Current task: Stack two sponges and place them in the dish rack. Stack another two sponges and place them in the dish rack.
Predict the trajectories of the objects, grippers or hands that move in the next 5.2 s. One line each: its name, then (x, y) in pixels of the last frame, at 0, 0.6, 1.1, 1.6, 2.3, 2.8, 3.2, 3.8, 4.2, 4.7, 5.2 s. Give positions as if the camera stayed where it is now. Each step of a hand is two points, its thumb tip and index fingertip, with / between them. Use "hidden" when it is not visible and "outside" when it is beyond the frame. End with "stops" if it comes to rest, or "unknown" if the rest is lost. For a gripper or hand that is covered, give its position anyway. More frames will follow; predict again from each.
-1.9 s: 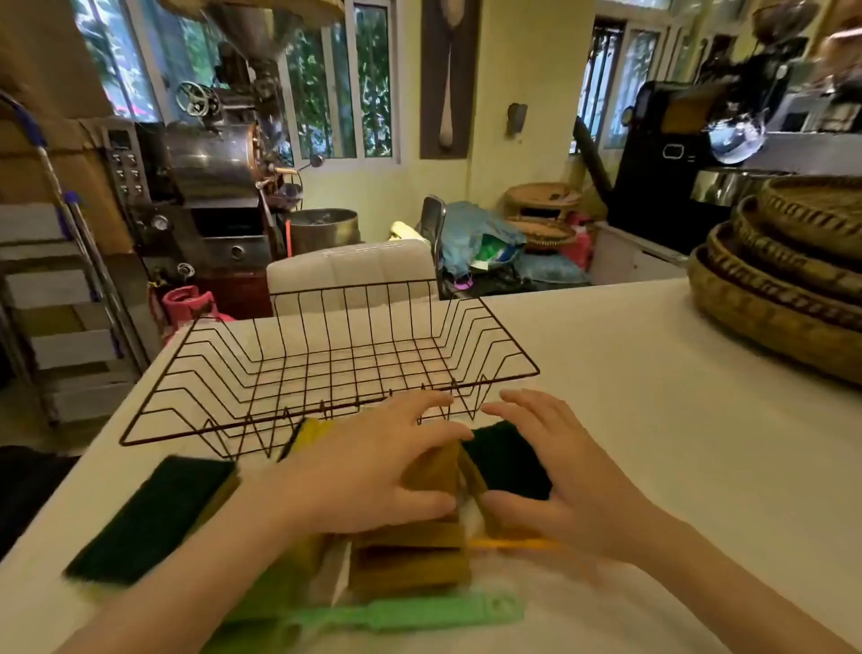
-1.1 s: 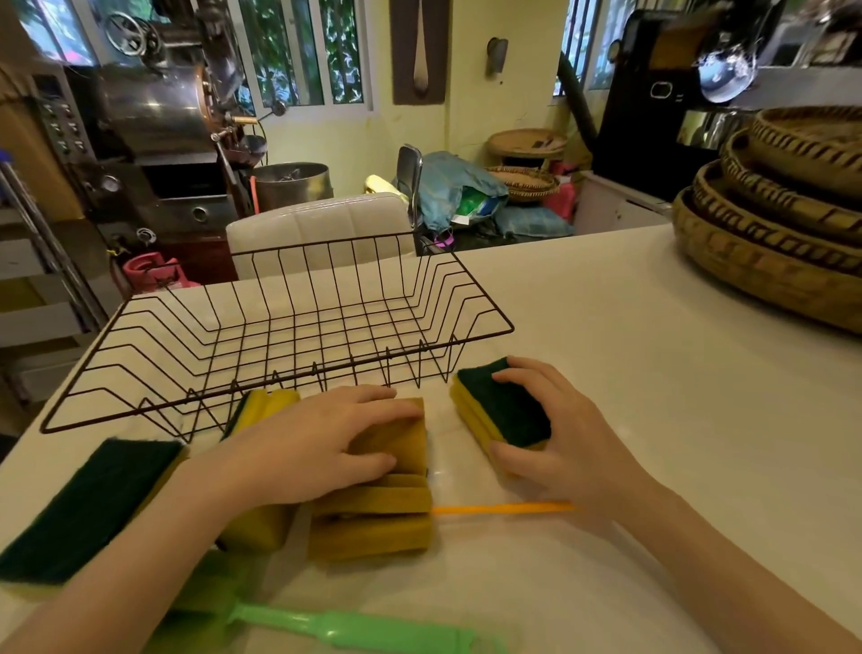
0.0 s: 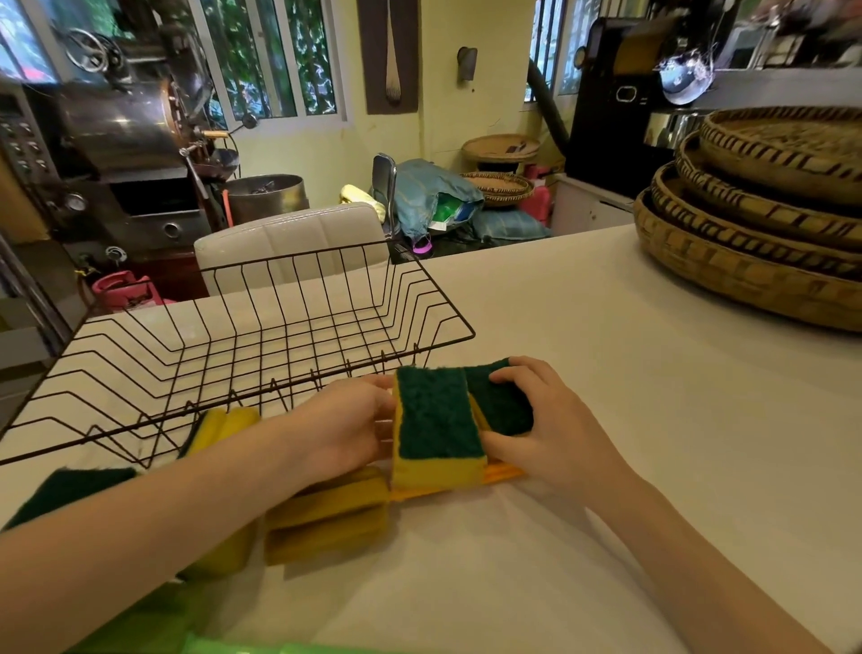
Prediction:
yellow and green sponge: (500, 401) (494, 407) (506, 396) (498, 255) (356, 289) (358, 311) (358, 317) (355, 316) (358, 316) (369, 310) (379, 305)
yellow and green sponge: (436, 425) (434, 431) (448, 427) (405, 290) (301, 323) (313, 322) (309, 318) (310, 318) (306, 317) (279, 328) (279, 328)
left hand: (398, 412)/(422, 391) (464, 468)/(455, 379) (462, 471)/(473, 388) (430, 336)/(439, 237) (310, 344)/(314, 287) (324, 338)/(326, 293) (321, 331)/(325, 292) (322, 337)/(327, 298) (305, 341)/(309, 297) (181, 329)/(189, 262) (30, 507)/(11, 442)
right hand: (471, 432)/(484, 372) (473, 435)/(484, 368) (488, 411)/(494, 360) (474, 262)/(486, 211) (330, 306)/(355, 275) (330, 320)/(347, 287) (362, 332)/(343, 293) (363, 327)/(344, 296) (362, 329)/(346, 298) (197, 327)/(176, 230) (210, 532)/(68, 495)

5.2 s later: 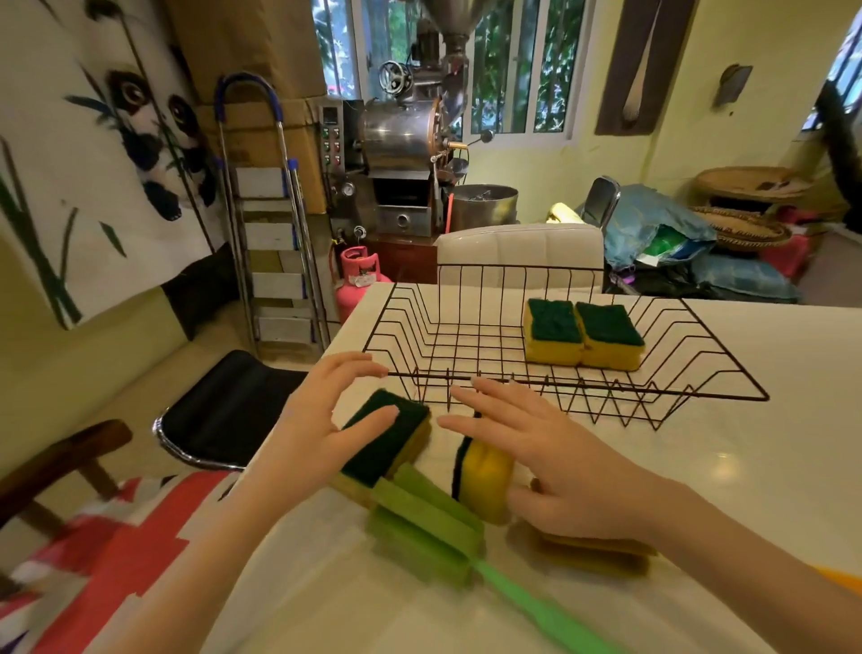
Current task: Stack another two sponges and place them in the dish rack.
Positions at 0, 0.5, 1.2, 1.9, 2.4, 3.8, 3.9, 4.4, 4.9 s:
yellow and green sponge: (382, 440) (388, 435) (382, 441) (338, 434) (402, 300) (453, 323) stops
yellow and dark green sponge: (483, 472) (486, 441) (459, 452) (482, 433) (499, 289) (502, 318) (502, 321) (496, 326) (493, 325)
left hand: (411, 412)/(402, 364) (403, 462)/(403, 412) (399, 468)/(400, 415) (337, 476)/(359, 408) (420, 328)/(414, 262) (459, 343)/(447, 321) (458, 340)/(446, 322) (462, 339)/(454, 315) (436, 328)/(448, 315)
right hand: (500, 483)/(427, 413) (479, 479)/(460, 413) (441, 461)/(439, 429) (472, 465)/(456, 400) (503, 306)/(519, 253) (473, 292)/(511, 278) (472, 293)/(510, 280) (469, 300)/(504, 283) (486, 341)/(494, 295)

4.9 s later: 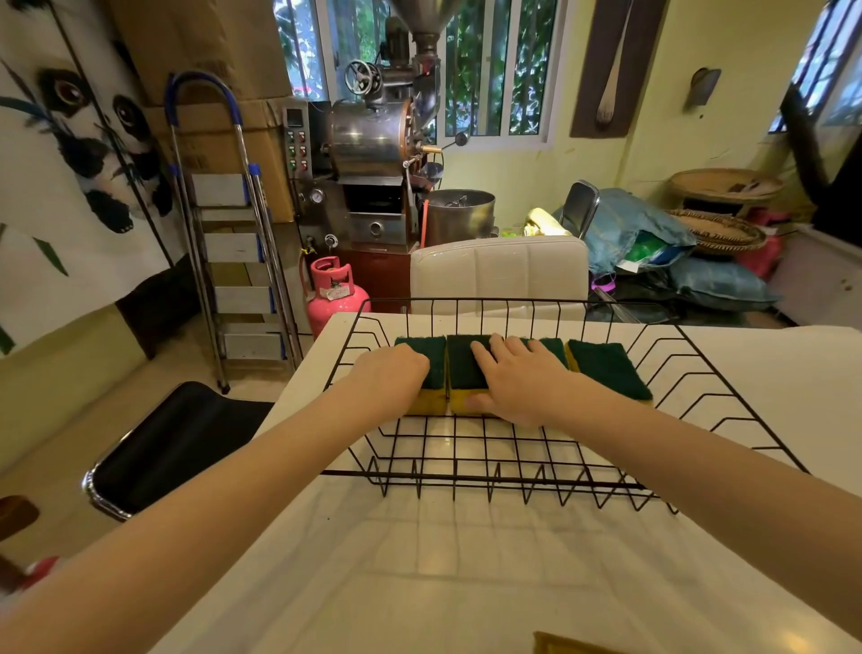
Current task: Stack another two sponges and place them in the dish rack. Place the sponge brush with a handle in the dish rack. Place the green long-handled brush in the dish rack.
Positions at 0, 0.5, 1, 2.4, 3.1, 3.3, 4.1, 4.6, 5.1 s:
yellow and dark green sponge: (471, 372) (470, 373) (484, 385) stops
orange-handled sponge brush: (579, 646) (579, 646) (579, 646) (642, 639) (517, 382) (480, 382) (460, 421) (459, 428) (457, 429)
left hand: (404, 379)/(419, 360) (425, 392)/(428, 359) (512, 382)/(517, 320) outside/(676, 604) (500, 419)/(513, 342) (461, 409)/(471, 344) (442, 426)/(453, 383) (449, 428)/(454, 387) (451, 526)/(469, 386)
right hand: (463, 395)/(472, 336) (454, 410)/(473, 339) (531, 385)/(526, 320) outside (620, 394)/(622, 380) (575, 391)/(574, 396) (527, 450)/(516, 437) (533, 440)/(516, 420) (486, 519)/(456, 374)

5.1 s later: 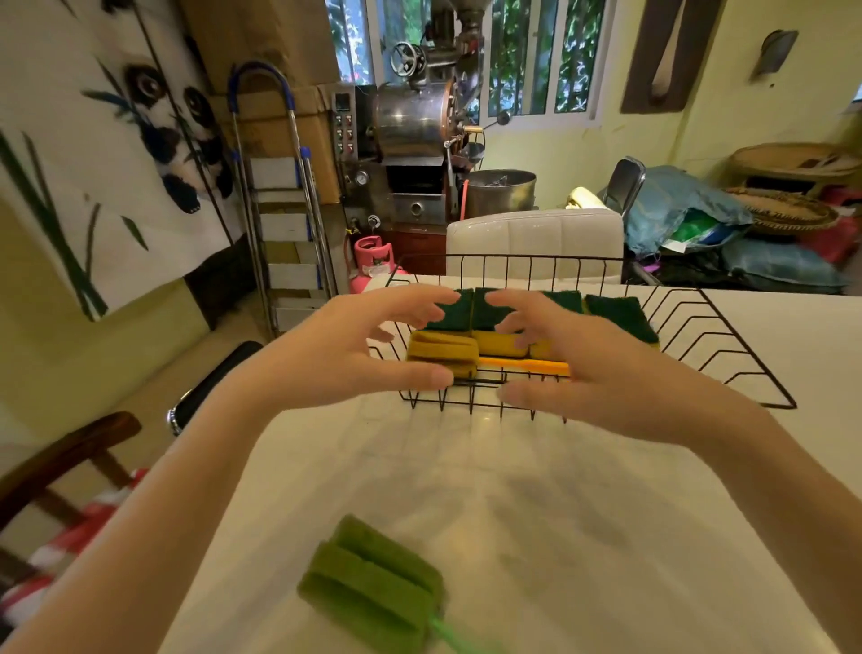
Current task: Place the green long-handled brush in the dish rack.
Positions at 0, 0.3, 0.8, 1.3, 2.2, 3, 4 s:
green long-handled sponge brush: (411, 610) (411, 610) (452, 644) (489, 517) (586, 194) (599, 256) (578, 384)
left hand: (457, 376)/(477, 287) (427, 571)/(465, 393) outside/(434, 548) (445, 527)/(464, 456) (425, 140)/(478, 139) (529, 311)/(549, 302) (513, 378)/(536, 375)
right hand: (488, 389)/(470, 285) (493, 596)/(447, 446) outside/(476, 625) (549, 535)/(510, 512) (588, 255)/(581, 234) (573, 309)/(557, 296) (616, 398)/(610, 362)

